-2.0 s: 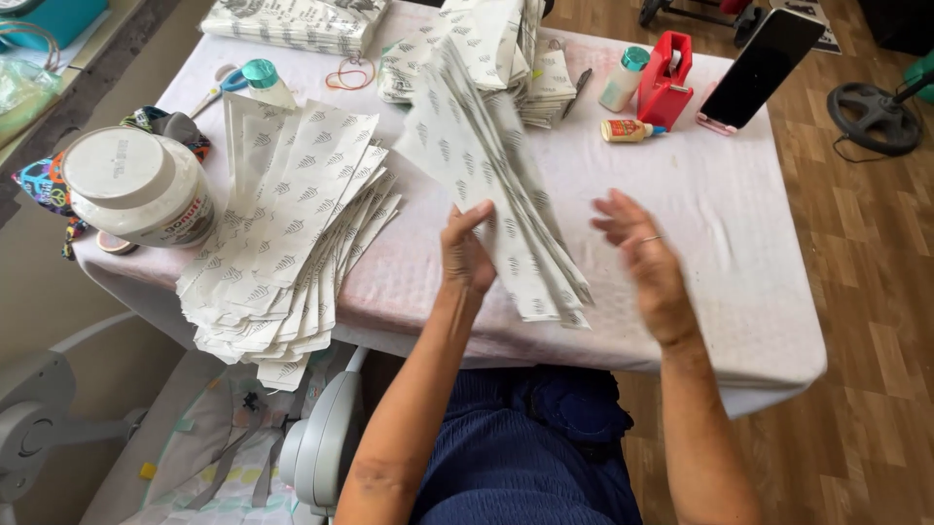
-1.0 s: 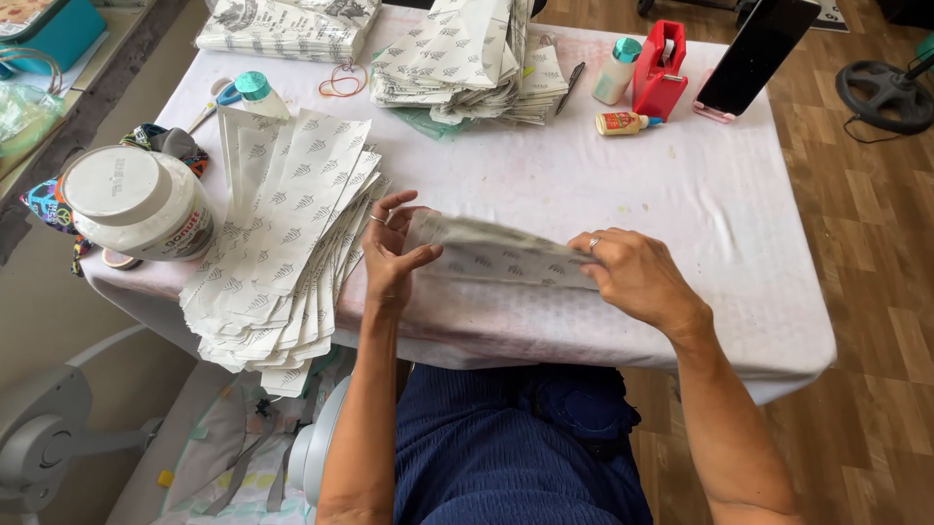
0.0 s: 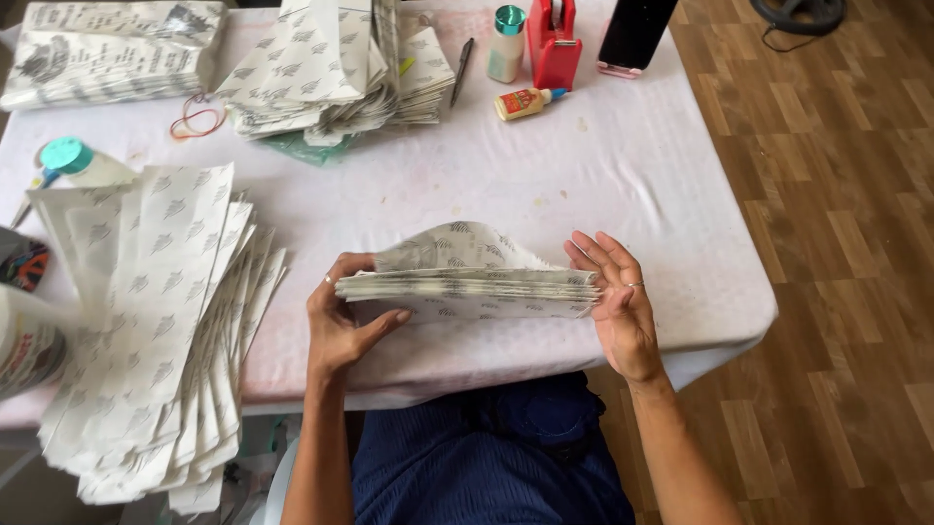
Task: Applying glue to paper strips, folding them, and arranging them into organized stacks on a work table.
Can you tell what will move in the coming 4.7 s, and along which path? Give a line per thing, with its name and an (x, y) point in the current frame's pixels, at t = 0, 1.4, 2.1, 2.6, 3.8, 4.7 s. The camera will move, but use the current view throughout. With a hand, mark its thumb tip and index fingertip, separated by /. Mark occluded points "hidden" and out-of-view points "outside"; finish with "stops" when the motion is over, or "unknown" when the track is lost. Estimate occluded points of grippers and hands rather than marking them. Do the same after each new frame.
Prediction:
stack of printed paper sleeves: (467, 284) (469, 298) (472, 287) (468, 294) (466, 297) (467, 304)
left hand: (406, 309)/(379, 263) (401, 303)/(390, 266) (408, 299)/(397, 268) (408, 302)/(397, 268) (408, 305)/(396, 273) (412, 304)/(407, 280)
right hand: (629, 286)/(599, 235) (583, 280)/(580, 270) (601, 275)/(584, 260) (592, 300)/(591, 294) (582, 288)/(593, 268) (602, 310)/(598, 303)

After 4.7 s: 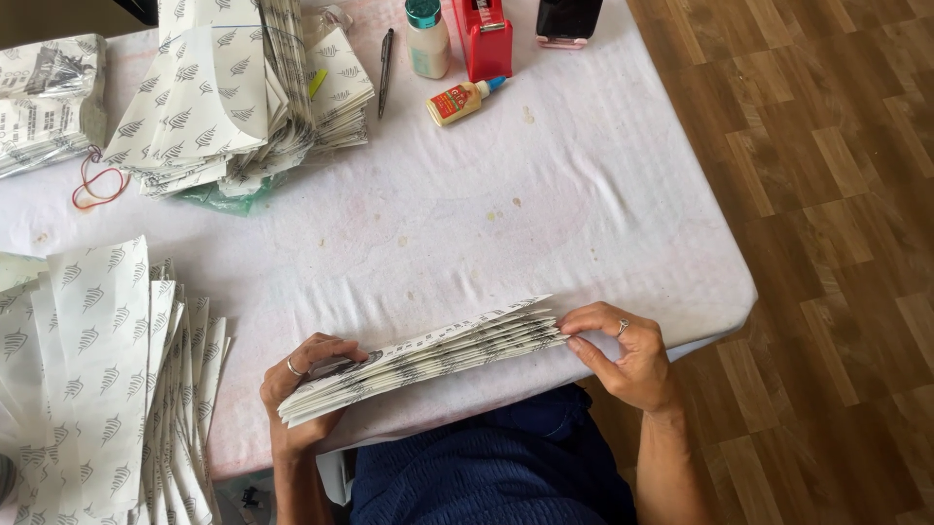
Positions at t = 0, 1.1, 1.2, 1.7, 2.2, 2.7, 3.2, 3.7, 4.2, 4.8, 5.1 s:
stack of printed paper sleeves: (423, 360) (419, 352) (419, 351) (416, 352) (470, 427) (493, 489) outside outside (498, 231) outside (359, 7)
left hand: (363, 372)/(353, 347) (363, 372)/(339, 332) (362, 373)/(345, 335) (359, 370)/(347, 351) (384, 487)/(343, 405) outside outside outside (405, 186)/(393, 172) (413, 129)/(415, 128) (389, 138)/(391, 135)
right hand: (569, 337)/(564, 331) (526, 331)/(525, 294) (525, 335)/(536, 276) (537, 329)/(536, 311) (586, 433)/(610, 370) outside outside outside (520, 105)/(495, 72) outside (381, 67)/(382, 75)

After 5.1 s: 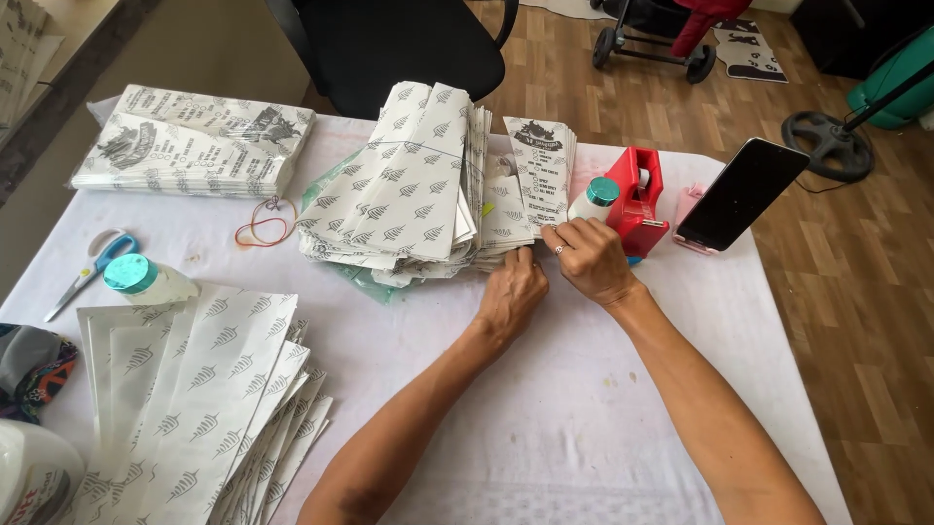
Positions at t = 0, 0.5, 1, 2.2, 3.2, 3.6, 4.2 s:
black pen: (529, 218) (522, 212) (535, 256) (658, 300) (690, 263) (685, 263) (682, 265)
left hand: (521, 277)/(524, 275) (512, 263)/(511, 267) (516, 310)/(518, 287) (554, 388)/(552, 388) (563, 363)/(540, 379) (518, 396)/(524, 369) (230, 469)/(203, 420)
right hand: (552, 229)/(547, 233) (551, 250)/(550, 252) (571, 270)/(554, 255) (668, 321)/(669, 312) (691, 306)/(691, 297) (692, 303)/(690, 289) (695, 319)/(693, 303)

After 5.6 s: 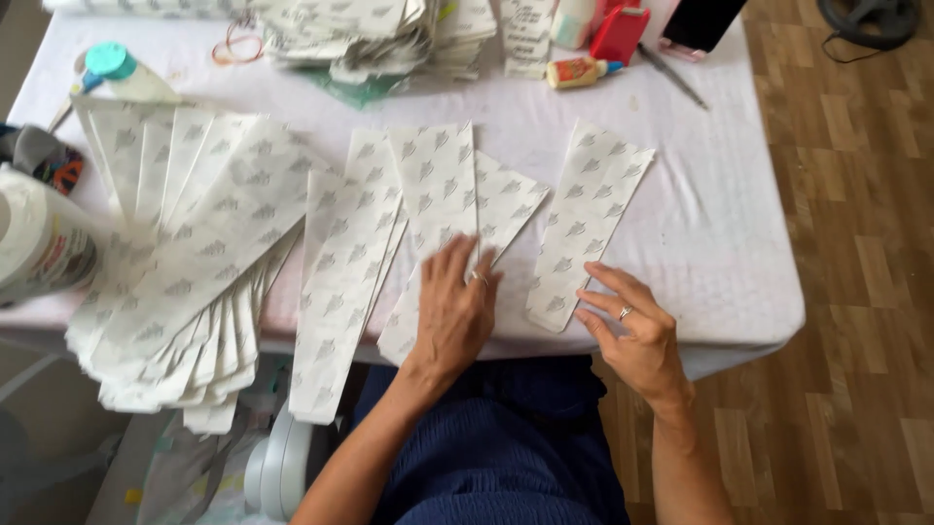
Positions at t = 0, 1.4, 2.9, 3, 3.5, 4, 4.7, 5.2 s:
leaf-print paper sleeve: (438, 211) (422, 191) stops
left hand: (497, 275)/(491, 252) (541, 314)/(546, 309) (537, 317)/(541, 308) (537, 318)/(540, 310) (540, 313)/(544, 306) (544, 309)/(565, 280) (449, 217)/(467, 217) (558, 294)/(570, 281)
right hand: (577, 310)/(580, 293) outside outside outside (671, 3)/outside (732, 45)/(772, 14) (584, 346)/(587, 303) (610, 327)/(616, 297)

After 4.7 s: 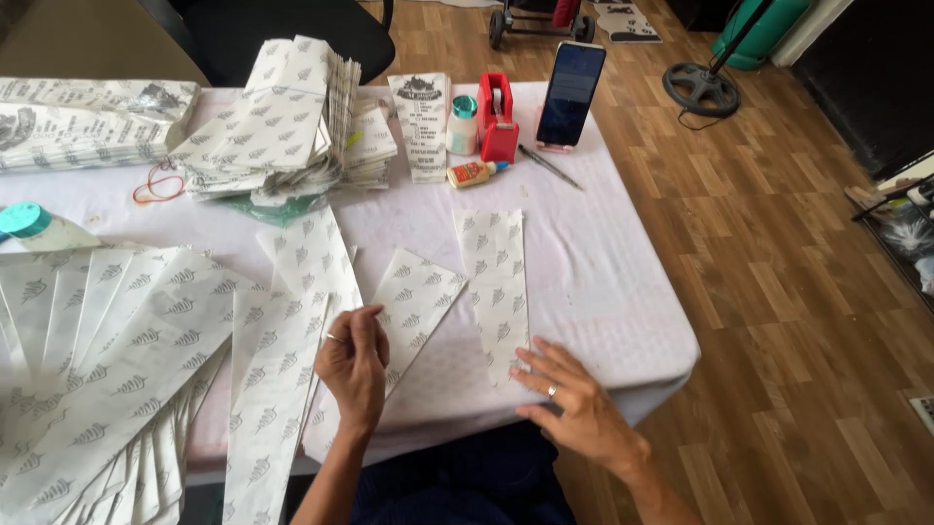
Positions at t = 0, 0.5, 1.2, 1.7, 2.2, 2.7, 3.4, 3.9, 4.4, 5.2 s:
leaf-print paper sleeve: (498, 296) (498, 296) (500, 298) (500, 299) (501, 305) (520, 300) (627, 284) stops
leaf-print paper sleeve: (406, 314) (406, 314) (406, 314) (406, 314) (406, 314) (406, 314) (506, 313) (504, 296) stops
left hand: (365, 314)/(383, 311) (478, 367)/(485, 354) (525, 395)/(519, 389) (508, 388)/(516, 383) (511, 396)/(515, 388) (461, 371)/(461, 333) (506, 313)/(513, 279) (520, 418)/(519, 379) (523, 398)/(518, 396) (511, 393)/(520, 367)
right hand: (517, 410)/(510, 369) (534, 388)/(532, 360) (531, 392)/(533, 390) (533, 385)/(539, 384) (536, 392)/(534, 384) (535, 397)/(531, 371) (581, 371)/(582, 352) (515, 424)/(523, 372) (538, 397)/(538, 392) (555, 386)/(550, 380)

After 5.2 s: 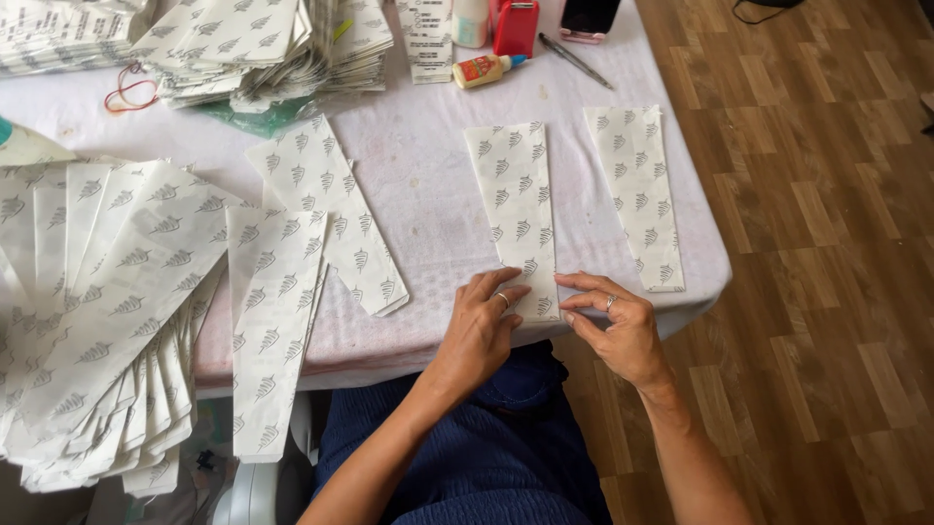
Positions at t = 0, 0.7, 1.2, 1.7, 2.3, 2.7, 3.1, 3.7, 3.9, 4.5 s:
leaf-print paper sleeve: (517, 219) (619, 202) stops
leaf-print paper sleeve: (334, 214) (334, 214) (334, 214) (470, 212) (478, 224) (476, 220) (481, 211) (492, 212) (491, 215) (504, 217)
left hand: (518, 320)/(529, 293) (634, 299)/(641, 266) (419, 295)/(431, 235) (494, 291)/(492, 271) (499, 332)/(495, 323) (501, 320)/(497, 316) (502, 307)/(499, 298) (494, 312)/(499, 294) (486, 313)/(497, 293) (291, 345)/(300, 276)
right hand: (566, 314)/(560, 307) (691, 288)/(688, 266) (693, 298)/(694, 278) (533, 312)/(526, 291) (510, 330)/(510, 321) (507, 320)/(515, 320) (506, 310)/(510, 309) (513, 302)/(511, 294) (507, 310)/(503, 294) (507, 323)/(498, 294)

